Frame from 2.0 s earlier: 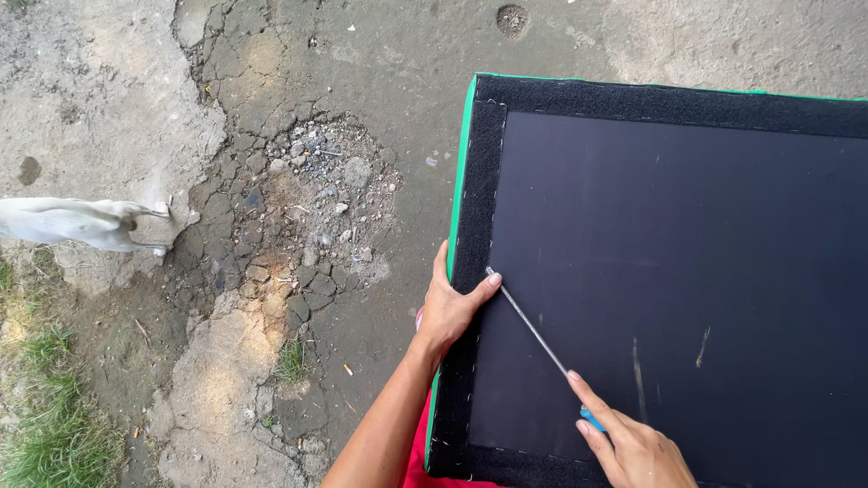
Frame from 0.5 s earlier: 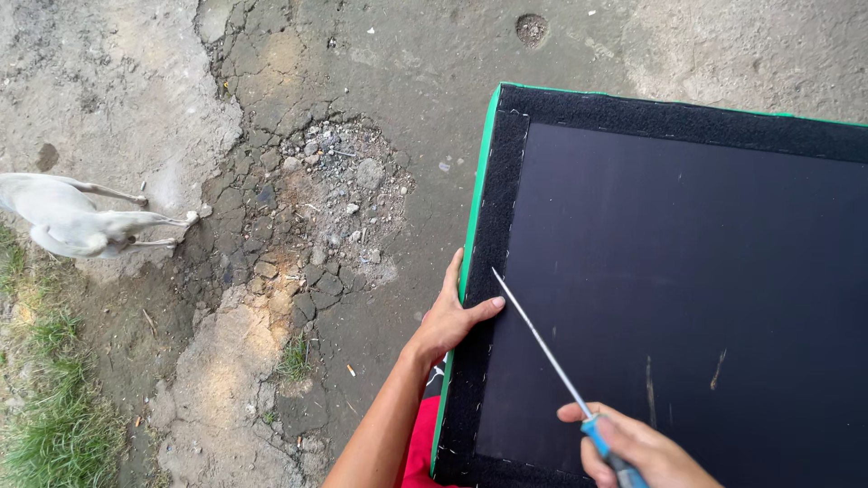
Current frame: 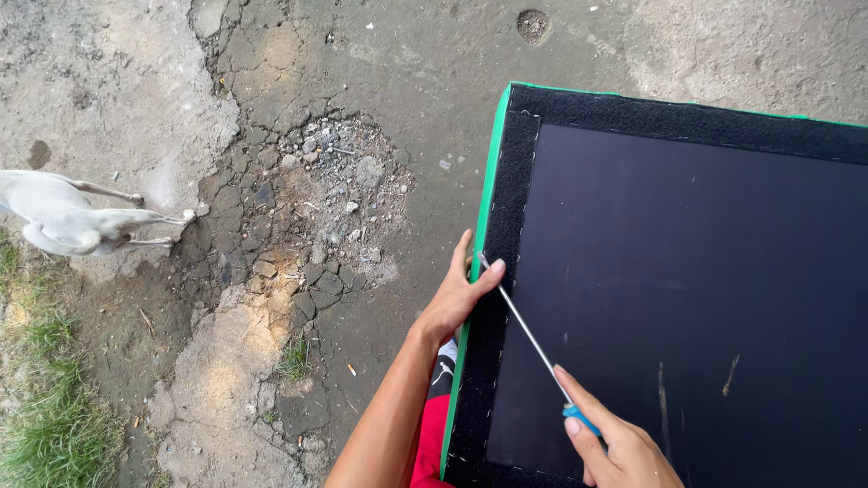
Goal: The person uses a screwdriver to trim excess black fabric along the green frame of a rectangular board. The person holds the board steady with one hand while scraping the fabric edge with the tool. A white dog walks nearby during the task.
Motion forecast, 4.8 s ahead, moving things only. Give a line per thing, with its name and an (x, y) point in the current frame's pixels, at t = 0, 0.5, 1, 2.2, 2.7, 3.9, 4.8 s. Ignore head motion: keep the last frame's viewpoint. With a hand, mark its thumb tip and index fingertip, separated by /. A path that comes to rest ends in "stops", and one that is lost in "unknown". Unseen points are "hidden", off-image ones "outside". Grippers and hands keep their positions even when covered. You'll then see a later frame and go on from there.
blue-handled flathead screwdriver: (553, 373) (557, 373) (563, 367) (549, 372) (573, 369) (590, 310) (567, 330)
left hand: (504, 266)/(464, 233) (515, 269)/(471, 234) (518, 266)/(476, 231) (514, 262)/(474, 232) (464, 238)/(484, 233) (520, 226)/(476, 193) (517, 221)/(476, 200)
right hand: (570, 420)/(566, 375) (583, 428)/(574, 380) (578, 414)/(566, 360) (555, 409)/(551, 399) (604, 366)/(555, 383) (592, 354)/(603, 328) (594, 378)/(589, 341)

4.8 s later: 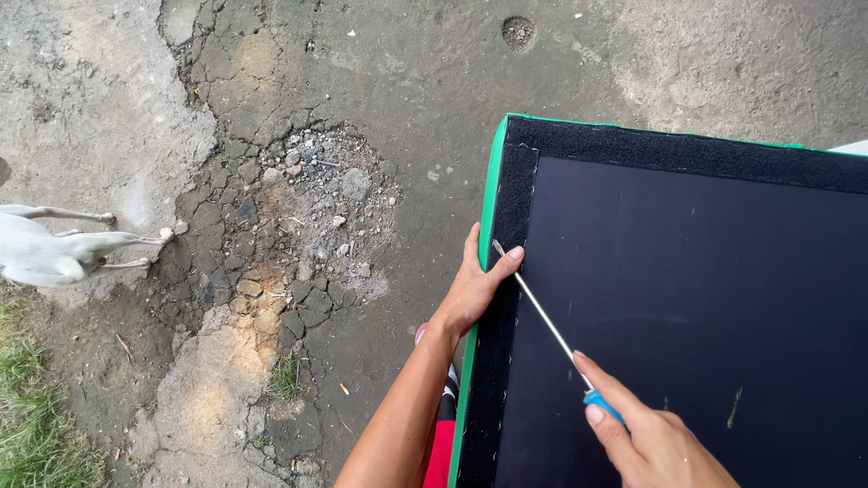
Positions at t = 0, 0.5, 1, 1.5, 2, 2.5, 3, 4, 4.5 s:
blue-handled flathead screwdriver: (572, 358) (599, 355) (590, 350) (578, 356) (603, 352) (583, 355) (583, 350) (618, 336) (607, 337)
left hand: (520, 254)/(474, 224) (516, 249)/(487, 225) (518, 246)/(478, 222) (486, 231)/(473, 223) (519, 258)/(470, 223) (536, 260)/(461, 209) (533, 256)/(462, 205) (527, 250)/(475, 214) (523, 248)/(474, 213)
right hand: (603, 409)/(594, 367) (604, 376)/(590, 338) (619, 364)/(576, 343) (602, 358)/(571, 374) (614, 392)/(606, 374) (596, 398)/(597, 357) (601, 398)/(595, 351) (627, 366)/(612, 321) (616, 370)/(600, 317)

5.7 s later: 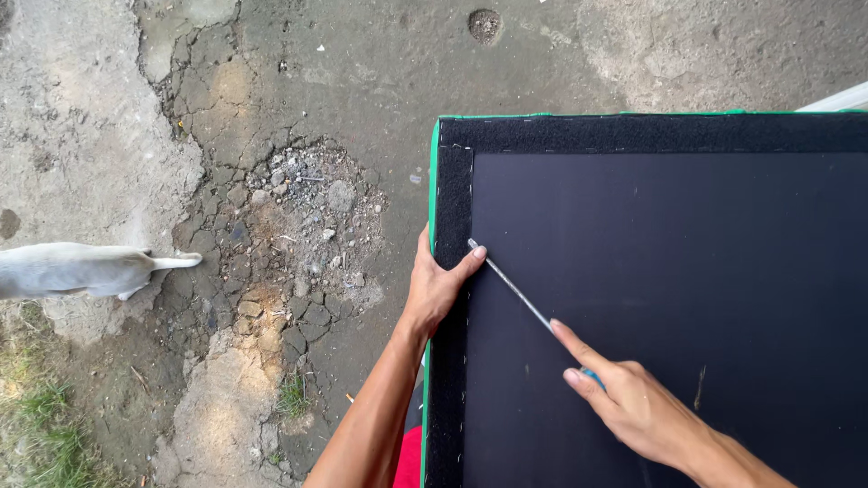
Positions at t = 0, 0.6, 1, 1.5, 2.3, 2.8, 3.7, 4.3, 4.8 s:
blue-handled flathead screwdriver: (562, 336) (576, 351) (575, 315) (565, 355) (552, 368) (570, 363) (569, 357) (567, 350) (580, 367)
left hand: (485, 253)/(438, 217) (440, 230)/(431, 215) (436, 238)/(425, 223) (460, 263)/(424, 239) (484, 282)/(425, 234) (491, 274)/(445, 230) (484, 279)/(425, 237) (485, 277)/(443, 241) (463, 263)/(426, 236)
right hand: (567, 373)/(559, 324) (590, 354)/(556, 334) (581, 342)/(588, 306) (579, 390)/(573, 357) (574, 426)/(564, 366) (582, 406)/(575, 354) (579, 392)/(567, 343) (585, 389)/(568, 339) (587, 365)/(557, 343)

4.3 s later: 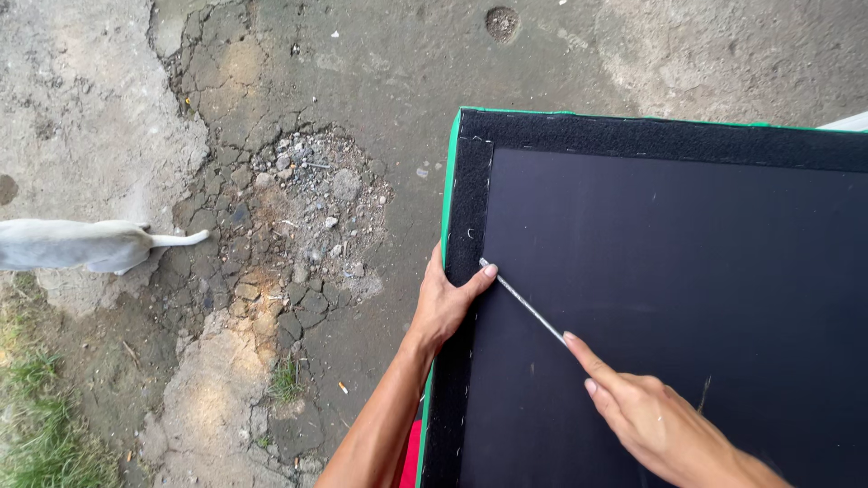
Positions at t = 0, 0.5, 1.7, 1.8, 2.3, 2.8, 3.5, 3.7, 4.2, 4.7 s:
blue-handled flathead screwdriver: (572, 347) (585, 364) (539, 320) (531, 302) (595, 298) (559, 300) (511, 326) (505, 331) (512, 310) (540, 320)
left hand: (495, 270)/(454, 231) (474, 254)/(437, 226) (440, 283)/(429, 263) (439, 287)/(431, 268) (417, 364)/(420, 357) (440, 297)/(433, 282) (492, 217)/(457, 187) (486, 218)/(457, 188) (481, 215)/(470, 191) (485, 212)/(462, 189)
right hand: (590, 386)/(574, 336) (593, 362)/(563, 340) (543, 371)/(546, 318) (535, 345)/(545, 303) (593, 344)/(611, 323) (565, 343)/(578, 322) (516, 376)/(529, 336) (508, 374)/(523, 329) (520, 350)/(522, 308) (550, 351)/(551, 318)

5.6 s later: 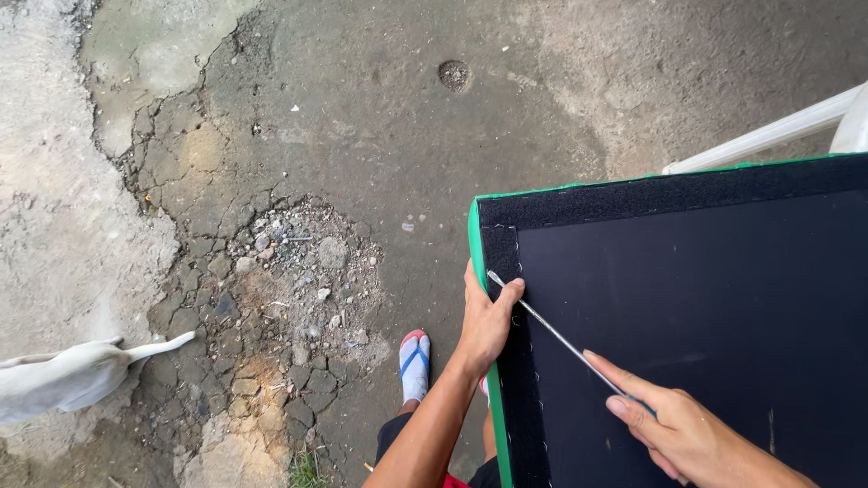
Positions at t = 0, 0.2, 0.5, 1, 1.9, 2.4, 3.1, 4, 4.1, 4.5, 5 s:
blue-handled flathead screwdriver: (597, 371) (597, 354) (600, 349) (585, 351) (579, 383) (577, 355) (588, 346) (559, 324) (552, 335) (568, 350) (569, 360)
left hand: (517, 282)/(477, 250) (521, 281)/(474, 253) (518, 277)/(481, 250) (513, 277)/(468, 253) (486, 232)/(466, 215) (514, 243)/(472, 208) (508, 237)/(492, 228) (507, 241)/(473, 216) (505, 243)/(473, 216) (486, 231)/(472, 216) (469, 222)/(460, 213)
right hand: (611, 402)/(597, 361) (614, 386)/(596, 341) (628, 399)/(606, 345) (605, 374)/(582, 340) (584, 400)/(576, 362) (593, 383)/(582, 353) (587, 359)/(578, 331) (569, 373)/(562, 320) (564, 371)/(562, 323) (577, 334)/(525, 344) (577, 400)/(576, 360)

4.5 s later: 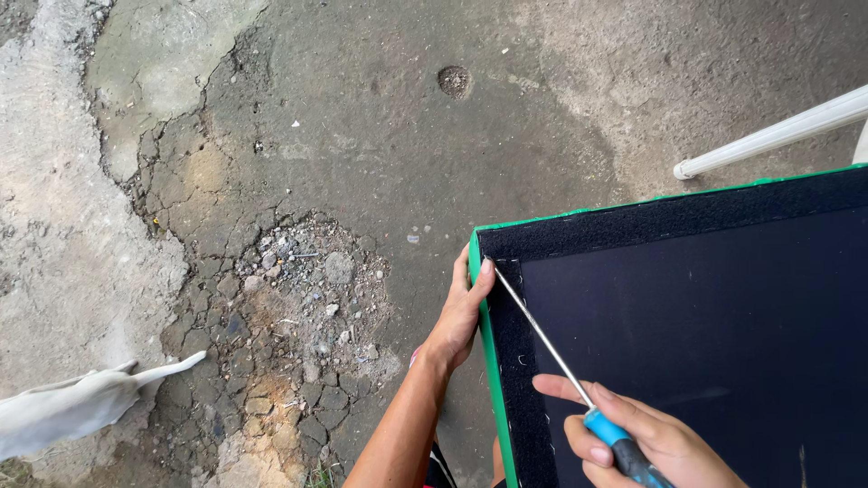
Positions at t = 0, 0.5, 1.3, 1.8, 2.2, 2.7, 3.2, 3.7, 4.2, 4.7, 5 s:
blue-handled flathead screwdriver: (585, 394) (586, 389) (584, 383) (584, 355) (595, 355) (597, 365) (598, 361) (630, 353) (616, 379) (614, 335) (603, 339)
left hand: (490, 264)/(475, 241) (471, 253)/(462, 237) (458, 248)/(458, 232) (515, 267)/(462, 228) (518, 267)/(469, 228) (522, 268)/(467, 227) (516, 267)/(473, 233) (513, 269)/(478, 243) (505, 270)/(466, 243) (505, 265)/(471, 233) (510, 261)/(474, 232)
right hand: (594, 379)/(538, 385) (596, 434)/(592, 388) (589, 419)/(594, 387) (600, 395)/(587, 341) (624, 408)/(612, 353) (627, 426)/(613, 370) (620, 419)/(609, 357) (640, 383)/(620, 343) (636, 366)/(584, 364) (638, 371)/(613, 323) (640, 388)/(615, 335)

